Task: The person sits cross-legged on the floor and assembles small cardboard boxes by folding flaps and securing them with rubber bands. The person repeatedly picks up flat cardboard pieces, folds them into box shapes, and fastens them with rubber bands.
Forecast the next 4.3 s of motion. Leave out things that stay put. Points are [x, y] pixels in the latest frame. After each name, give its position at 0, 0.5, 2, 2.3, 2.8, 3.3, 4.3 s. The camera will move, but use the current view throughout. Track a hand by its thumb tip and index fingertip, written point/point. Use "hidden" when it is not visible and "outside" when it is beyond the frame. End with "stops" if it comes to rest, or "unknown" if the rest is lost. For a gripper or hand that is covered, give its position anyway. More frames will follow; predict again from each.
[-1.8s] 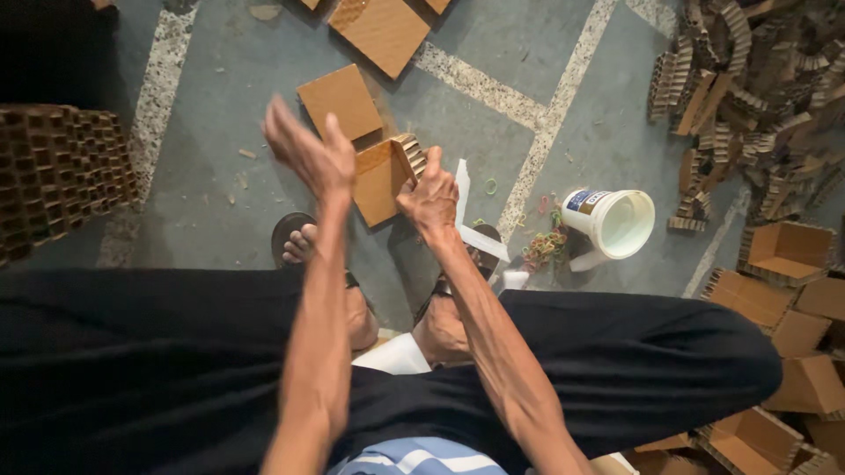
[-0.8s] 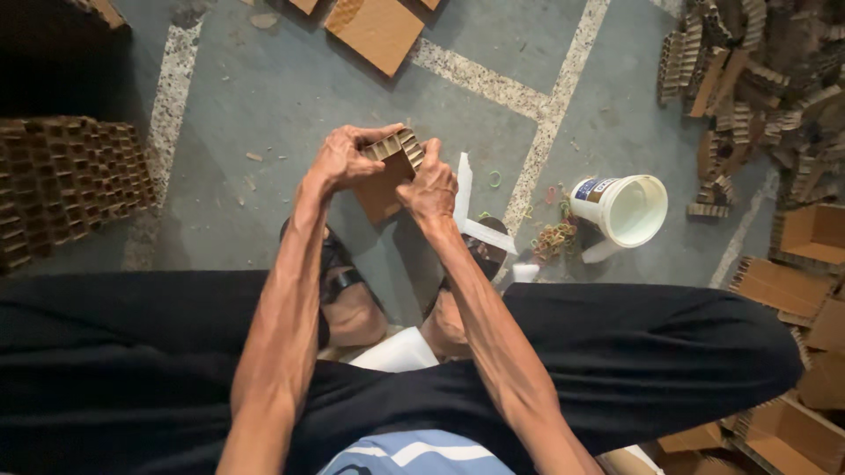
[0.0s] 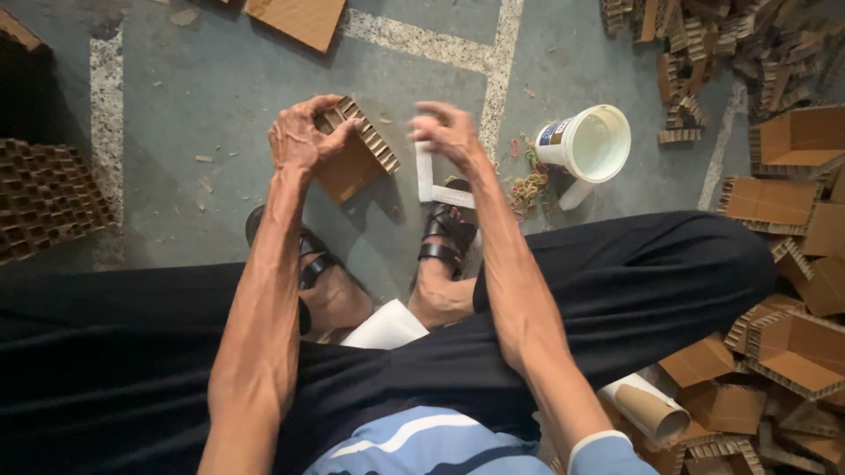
folding honeycomb cardboard corner box: [351, 150] [354, 157] [338, 160] [338, 160] [333, 158] [354, 154] [336, 156]
thin rubber band: [452, 138] [454, 141] [355, 119] [332, 135] [347, 166] hidden hidden
white L-shaped foam strip: [428, 189] [428, 189] [428, 189] [428, 189] [428, 189] [428, 189] [422, 160]
left hand: [359, 122]/[339, 98] [367, 133]/[352, 107] [308, 128]/[320, 116] [279, 158]/[271, 109] [250, 140]/[224, 122] [373, 138]/[305, 65] [403, 181]/[353, 150]
right hand: [424, 128]/[423, 108] [454, 141]/[456, 135] [388, 117]/[374, 106] [380, 164]/[384, 93] [377, 169]/[367, 116] [402, 203]/[392, 161] [415, 164]/[427, 146]

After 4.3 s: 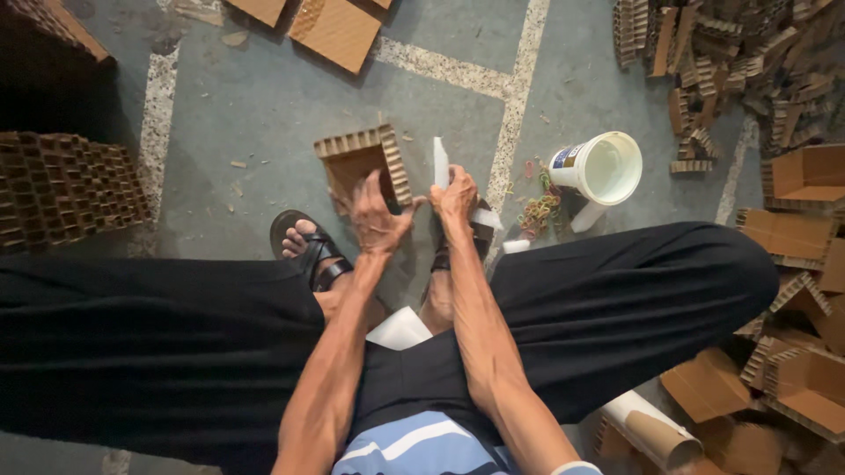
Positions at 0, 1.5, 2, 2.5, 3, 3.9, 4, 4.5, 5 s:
folding honeycomb cardboard corner box: [362, 168] [364, 163] [361, 167] [353, 170] [345, 157] [320, 146] [328, 146] [345, 156] [342, 144]
thin rubber band: hidden [381, 169] [382, 174] [375, 175] [365, 162] [348, 147] [357, 151] [373, 172] hidden
white L-shaped foam strip: [442, 178] [381, 175] [360, 181] [333, 223] [354, 208] [350, 215] [427, 153] [343, 150] [311, 121]
left hand: [423, 196]/[378, 165] [346, 157]/[342, 154] [347, 160]/[341, 156] [332, 160]/[326, 154] [311, 153]/[309, 143] [278, 151]/[288, 138] [289, 151]/[299, 141] [326, 156]/[316, 150] [349, 161]/[321, 157]
right hand: [435, 183]/[448, 167] [438, 157]/[408, 107] [437, 157]/[404, 106] [439, 170]/[401, 129] [445, 170]/[418, 126] [474, 185]/[443, 155] [485, 148]/[477, 106] [420, 151]/[402, 103] [361, 153]/[399, 103]

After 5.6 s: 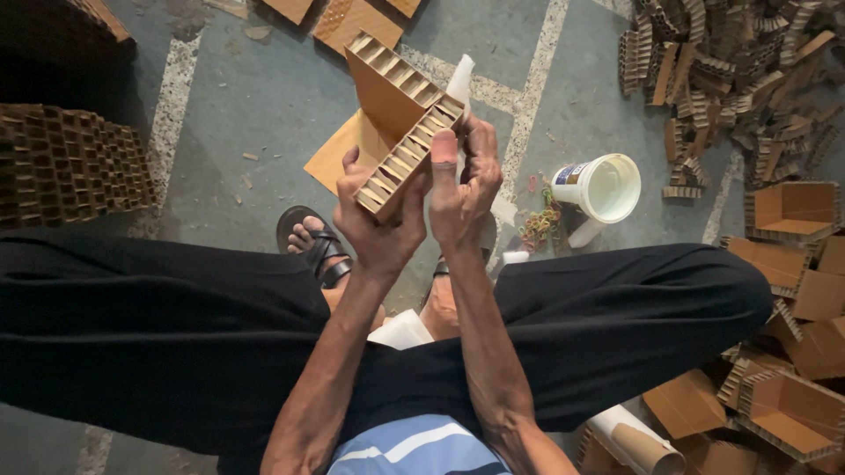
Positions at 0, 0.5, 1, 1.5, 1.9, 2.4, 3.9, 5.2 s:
folding honeycomb cardboard corner box: [389, 128] [382, 126] [382, 128] [383, 127] [381, 126] [379, 125] [367, 125] [393, 122]
white L-shaped foam strip: [461, 82] [458, 80] [461, 83] [460, 84] [458, 84] [454, 80] [479, 93] [407, 140]
left hand: [421, 177]/[385, 178] [422, 172]/[391, 178] [427, 172]/[392, 181] [426, 172]/[391, 181] [426, 170]/[392, 179] [426, 168]/[390, 177] [358, 136]/[327, 129] [278, 122]/[305, 122]
right hand: [442, 137]/[445, 118] [434, 143]/[448, 103] [436, 141]/[447, 104] [436, 140]/[446, 107] [435, 140]/[445, 107] [433, 137]/[441, 105] [505, 140]/[506, 112] [450, 143]/[442, 159]

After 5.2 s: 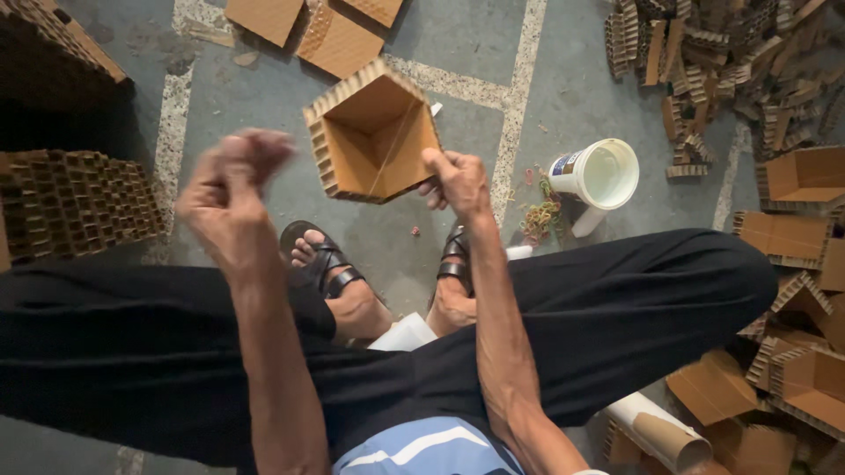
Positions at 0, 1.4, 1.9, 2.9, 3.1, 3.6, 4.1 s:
folding honeycomb cardboard corner box: [372, 135] [771, 148] hidden hidden hidden hidden hidden
three-panel honeycomb cardboard piece: [339, 40] [339, 40] [339, 40] [350, 25] [342, 71] [354, 143] [384, 157]
left hand: [245, 150]/[274, 146] [245, 148]/[268, 139] [352, 93]/[327, 108] [338, 52]/[336, 53] [320, 111]/[335, 97] [303, 175]/[329, 148] [336, 186]/[353, 167]
right hand: [430, 150]/[425, 167] [725, 248]/[719, 219] [756, 209]/[735, 169] [561, 135]/[543, 123] [521, 127]/[481, 127] [442, 167]/[415, 147] [478, 173]/[474, 155]

